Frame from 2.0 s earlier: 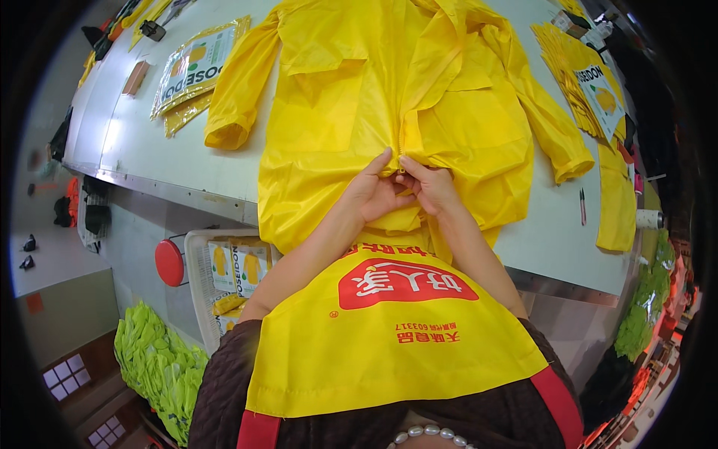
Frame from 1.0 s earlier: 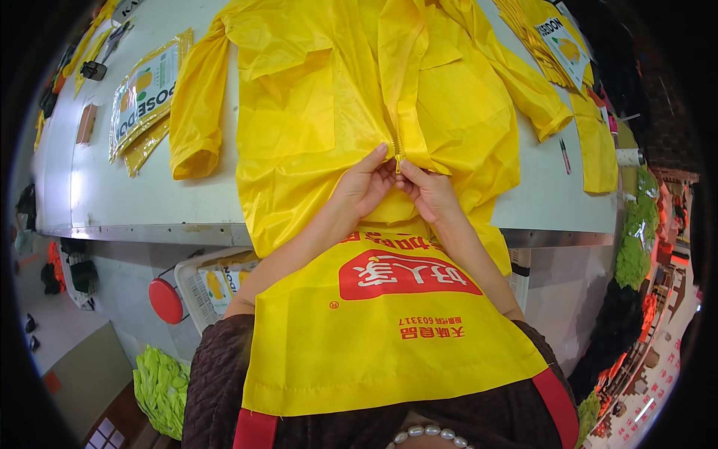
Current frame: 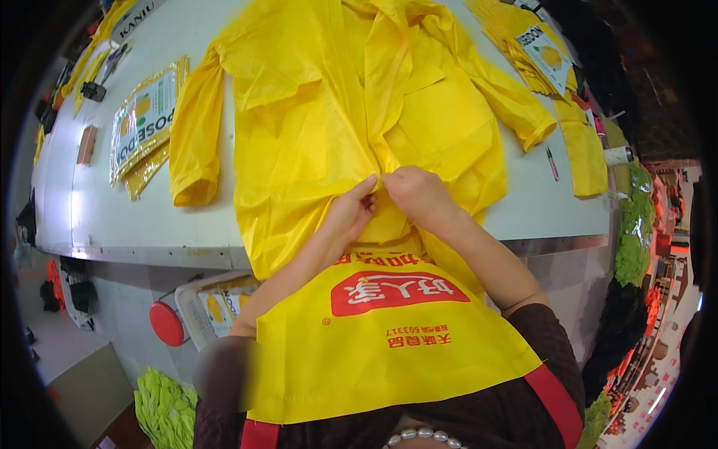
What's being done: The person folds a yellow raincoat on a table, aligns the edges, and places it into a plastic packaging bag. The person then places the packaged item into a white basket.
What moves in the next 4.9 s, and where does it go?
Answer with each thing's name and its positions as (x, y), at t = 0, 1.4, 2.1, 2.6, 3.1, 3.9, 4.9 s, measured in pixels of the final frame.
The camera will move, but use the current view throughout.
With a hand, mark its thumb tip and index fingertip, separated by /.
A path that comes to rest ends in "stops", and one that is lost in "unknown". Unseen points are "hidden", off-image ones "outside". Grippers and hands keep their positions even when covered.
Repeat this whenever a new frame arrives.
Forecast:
yellow raincoat: (365, 112) (329, 134) (349, 117) (346, 136) (318, 141) (322, 146) (353, 141)
left hand: (370, 177)/(373, 181) (197, 175)/(201, 169) (191, 225)/(199, 223) (225, 232)/(225, 230) (226, 242)/(222, 226) (228, 243)/(224, 225) (217, 236)/(212, 242)
right hand: (391, 190)/(392, 183) (503, 242)/(506, 239) (525, 70)/(520, 68) (492, 75)/(495, 79) (472, 64)/(473, 70) (294, 197)/(294, 193) (497, 99)/(501, 97)

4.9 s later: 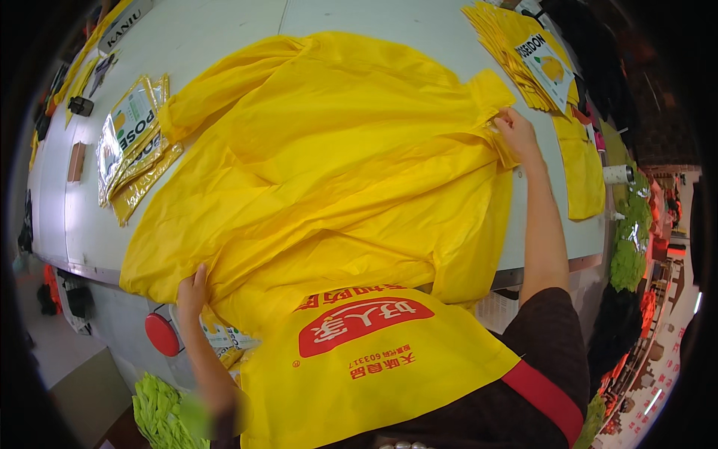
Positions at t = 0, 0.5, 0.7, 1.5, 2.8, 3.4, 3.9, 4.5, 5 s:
yellow raincoat: (337, 174) (345, 158) (346, 155) (347, 153) (287, 199) (289, 196) (275, 210) (259, 226) (263, 218)
left hand: (204, 266)/(200, 270) (411, 147)/(404, 141) (417, 148)/(410, 145) (406, 159)/(396, 153) (260, 235)/(258, 230) (263, 236)/(258, 235) (243, 259)/(241, 254) (205, 284)/(204, 278) (213, 279)/(211, 272)
right hand: (496, 123)/(499, 120) (491, 125)/(489, 123) (480, 123)/(482, 120) (474, 126)/(477, 125) (342, 194)/(340, 189) (344, 190)/(347, 186) (339, 190)/(348, 183) (343, 185)/(352, 181) (344, 185)/(352, 181)

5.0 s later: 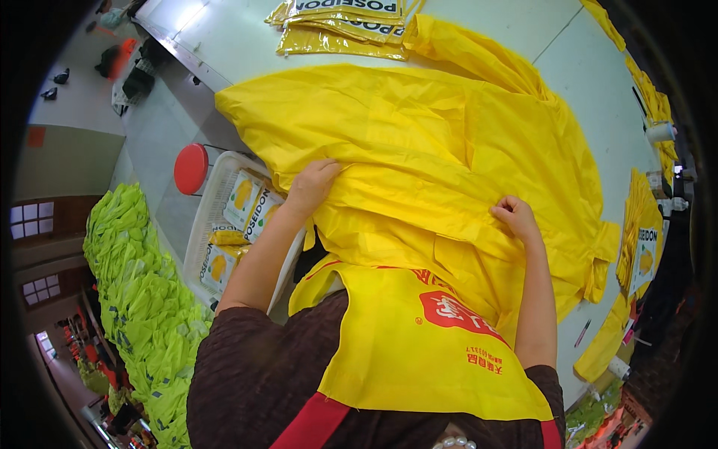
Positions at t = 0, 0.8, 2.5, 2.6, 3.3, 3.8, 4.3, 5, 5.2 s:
yellow raincoat: (426, 174) (488, 184) (217, 308) (215, 316) (548, 122) (560, 167) (547, 138) stops
left hand: (335, 175)/(339, 169) (326, 161)/(321, 161) (68, 256)/(61, 252) (44, 232)/(38, 226) (633, 217)/(636, 189) (462, 154)/(461, 143) (406, 64)/(409, 55) (412, 44)/(400, 45) (421, 54)/(407, 58)
right hand: (494, 210)/(499, 213) (534, 245)/(545, 241) (249, 433)/(217, 408) (264, 422)/(233, 392) (576, 341)/(574, 322) (561, 340)/(558, 337) (533, 338)/(536, 336) (545, 344)/(541, 343) (553, 341)/(545, 338)

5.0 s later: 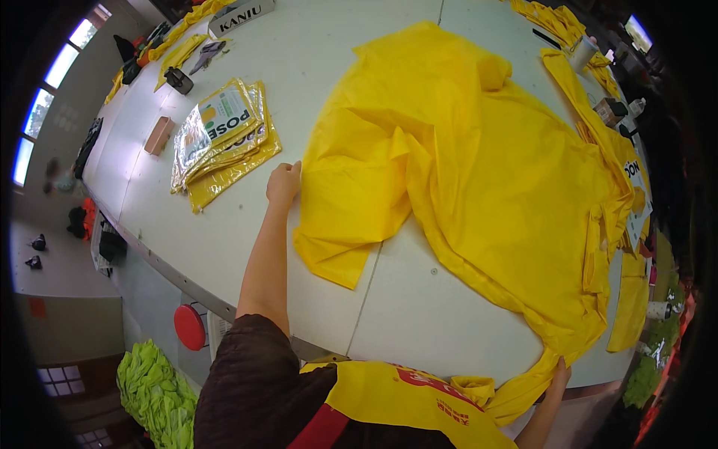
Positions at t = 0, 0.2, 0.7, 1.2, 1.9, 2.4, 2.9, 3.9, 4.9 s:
yellow raincoat: (471, 180) (472, 176) (496, 141) (424, 228) (441, 262) (429, 237) (405, 205) (386, 149) (447, 198)
left hand: (299, 166)/(291, 170) (311, 170)/(303, 180) (160, 93)/(167, 87) (194, 264)/(200, 257) (198, 299)/(194, 304) (253, 273)/(237, 264) (248, 106)/(239, 108) (154, 50)/(150, 44) (351, 139)/(349, 113)
right hand: (564, 355)/(563, 352) (571, 348)/(565, 346) (641, 338)/(633, 330) (574, 360)/(577, 358) (546, 328)/(564, 314) (621, 273)/(634, 269) (561, 182)/(561, 171) (586, 166)/(588, 169) (469, 150)/(487, 134)

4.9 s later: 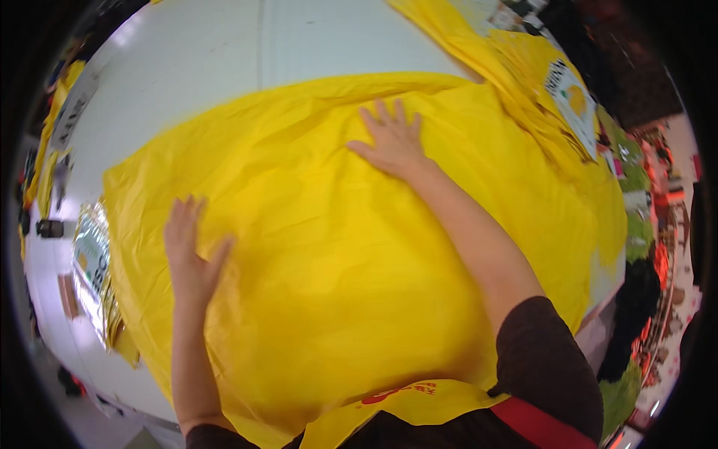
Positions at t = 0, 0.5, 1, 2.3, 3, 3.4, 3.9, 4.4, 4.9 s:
yellow raincoat: (359, 230) (381, 242) (417, 277) (416, 338) (404, 339) (409, 291) (458, 322) (426, 334) (402, 335)
left hand: (207, 229)/(184, 199) (155, 270)/(136, 257) (217, 363)/(186, 352) (499, 373)/(511, 344) (306, 353)/(301, 346) (295, 429)/(290, 419) (276, 423)/(276, 407) (303, 417)/(299, 405) (307, 404)/(302, 389)
right hand: (358, 145)/(372, 109) (511, 145)/(519, 130) (541, 245)/(558, 226) (521, 371)/(533, 365) (523, 341)/(526, 330) (545, 320)/(544, 306) (587, 228)/(584, 223) (514, 315)/(528, 288) (487, 341)/(498, 312)

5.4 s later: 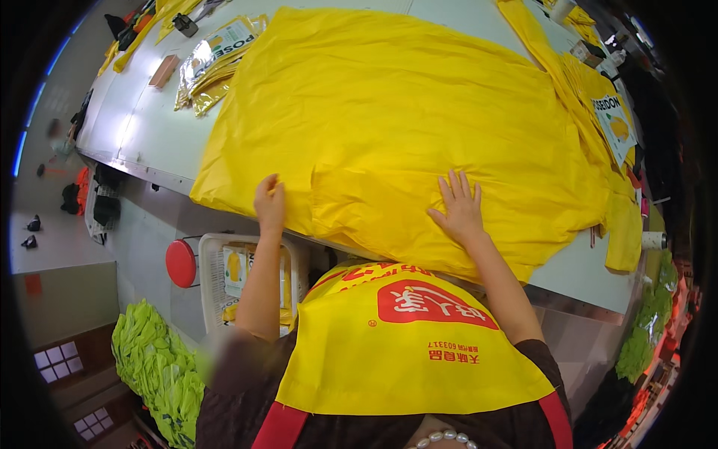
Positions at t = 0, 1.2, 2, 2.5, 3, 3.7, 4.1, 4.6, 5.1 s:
yellow raincoat: (404, 140) (406, 149) (415, 132) (411, 117) (422, 122) (411, 109) (413, 113) (446, 129) (453, 135)
left hand: (279, 187)/(272, 179) (195, 207)/(194, 204) (263, 136)/(246, 121) (276, 118)/(268, 109) (366, 80)/(359, 85) (336, 103)/(323, 103) (344, 102)/(331, 100) (317, 165)/(320, 139) (290, 160)/(301, 139)
right hand: (434, 210)/(446, 180) (532, 287)/(525, 281) (500, 169)/(513, 152) (474, 201)/(491, 167) (517, 177)/(534, 163) (374, 94)/(381, 87) (372, 104)/(371, 105) (580, 246)/(590, 236) (586, 248)/(587, 250)

